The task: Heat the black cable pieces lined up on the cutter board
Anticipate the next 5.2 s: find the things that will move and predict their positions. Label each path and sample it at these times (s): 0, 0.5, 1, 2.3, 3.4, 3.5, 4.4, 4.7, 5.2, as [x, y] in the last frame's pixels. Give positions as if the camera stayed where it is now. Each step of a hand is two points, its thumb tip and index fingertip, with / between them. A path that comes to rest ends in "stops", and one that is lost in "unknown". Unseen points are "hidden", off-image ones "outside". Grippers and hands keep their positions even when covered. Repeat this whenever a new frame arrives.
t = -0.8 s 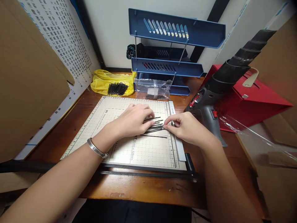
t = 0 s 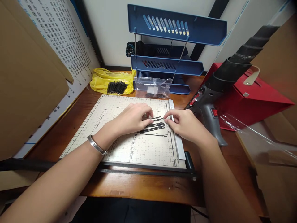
bunch of black cable pieces: [155, 125] [156, 124] [156, 124] [153, 124] [157, 115] [156, 116] [154, 124] [154, 132] [157, 133]
left hand: [153, 120]/[151, 119] [154, 120]/[153, 122] [152, 120]/[153, 124] [150, 129]/[151, 132] [143, 141]/[147, 140] [144, 141]/[147, 140] [148, 136]/[151, 132] [143, 145]/[148, 137] [148, 138]/[150, 133]
right hand: [166, 120]/[164, 121] [166, 119]/[164, 119] [166, 117]/[167, 120] [155, 125]/[157, 128] [158, 119]/[158, 120] [158, 119]/[156, 120] [151, 124]/[153, 130] [153, 129]/[157, 139] [158, 131]/[168, 140]

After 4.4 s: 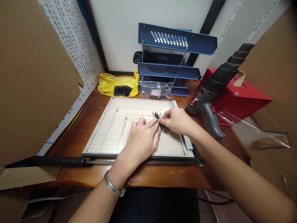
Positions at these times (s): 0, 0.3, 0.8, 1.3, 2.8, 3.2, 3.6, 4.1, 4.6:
bunch of black cable pieces: [160, 123] [161, 129] [164, 128] [164, 128] [163, 129] [164, 128] [163, 129] [158, 125] [160, 122]
left hand: [159, 131]/[160, 128] [156, 138]/[159, 132] [159, 132]/[160, 129] [159, 132]/[161, 126] [162, 134]/[165, 127] [164, 135]/[165, 129] [167, 146]/[160, 136] [156, 137]/[155, 138] [154, 139]/[154, 138]
right hand: [160, 121]/[162, 127] [162, 125]/[167, 133] [166, 127]/[176, 134] [169, 127]/[172, 133] [168, 127]/[171, 131] [168, 124]/[171, 128] [166, 126]/[168, 130] [161, 130]/[163, 130] [166, 125]/[166, 127]

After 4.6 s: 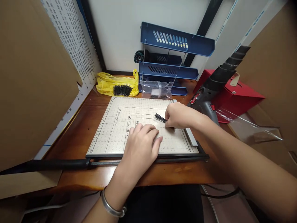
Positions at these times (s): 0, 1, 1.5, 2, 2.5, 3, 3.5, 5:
bunch of black cable pieces: [163, 120] [163, 104] [171, 87] [170, 87] hidden hidden hidden hidden
left hand: [160, 137]/[159, 136] [170, 120]/[162, 108] [169, 125]/[167, 119] [170, 125]/[168, 121] [170, 125]/[169, 121] [171, 125]/[170, 121] [173, 131]/[170, 130] [128, 93]/[121, 89]
right hand: [170, 123]/[169, 125] [167, 106]/[168, 115] [172, 90]/[174, 88] [172, 89]/[173, 89] [165, 88]/[162, 87] [165, 90]/[163, 91] [172, 86]/[168, 86] [178, 104]/[175, 110]

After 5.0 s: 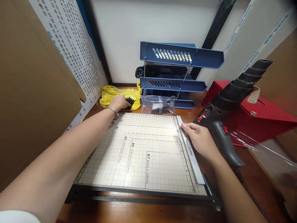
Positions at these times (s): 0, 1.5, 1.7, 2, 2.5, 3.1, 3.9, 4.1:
bunch of black cable pieces: hidden hidden [122, 94] [130, 93] [177, 143] [175, 147] [176, 151] [176, 150]
right hand: [181, 124]/[179, 129] [180, 125]/[178, 127] [181, 125]/[179, 127] [182, 124]/[181, 124] [181, 133]/[176, 133] [179, 144]/[175, 142] [182, 147]/[180, 149] [181, 145]/[180, 148]

